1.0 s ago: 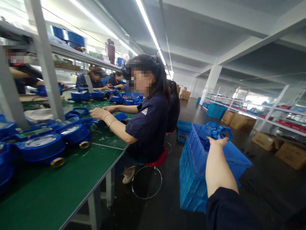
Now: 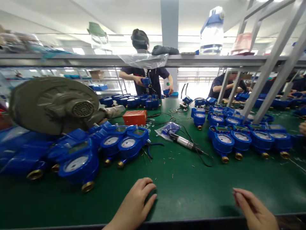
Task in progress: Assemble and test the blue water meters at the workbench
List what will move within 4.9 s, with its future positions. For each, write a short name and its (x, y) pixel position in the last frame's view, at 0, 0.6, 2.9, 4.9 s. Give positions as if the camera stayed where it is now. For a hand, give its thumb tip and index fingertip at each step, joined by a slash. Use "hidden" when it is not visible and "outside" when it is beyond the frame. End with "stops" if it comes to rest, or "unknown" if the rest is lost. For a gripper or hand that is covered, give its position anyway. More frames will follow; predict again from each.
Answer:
left hand: (154, 194)/(157, 190) (162, 187)/(162, 169) (119, 175)/(118, 169) unknown

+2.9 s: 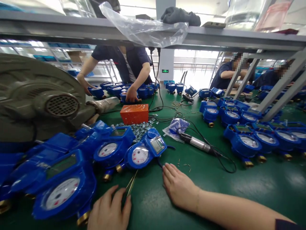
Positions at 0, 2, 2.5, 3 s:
right hand: (164, 188)/(160, 175) (193, 185)/(186, 172) (191, 222)/(183, 208) outside

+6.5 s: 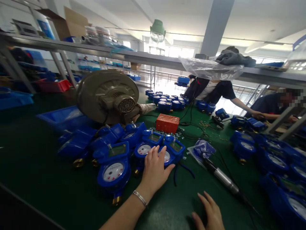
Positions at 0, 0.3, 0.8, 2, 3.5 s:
blue water meter: (171, 151) (170, 150) (171, 151) (205, 196) (205, 200)
blue-handled cutting pliers: (181, 169) (181, 169) (193, 181) outside outside
left hand: (170, 163)/(166, 148) (169, 161)/(168, 150) (173, 161)/(170, 149) (195, 212)/(209, 205) outside

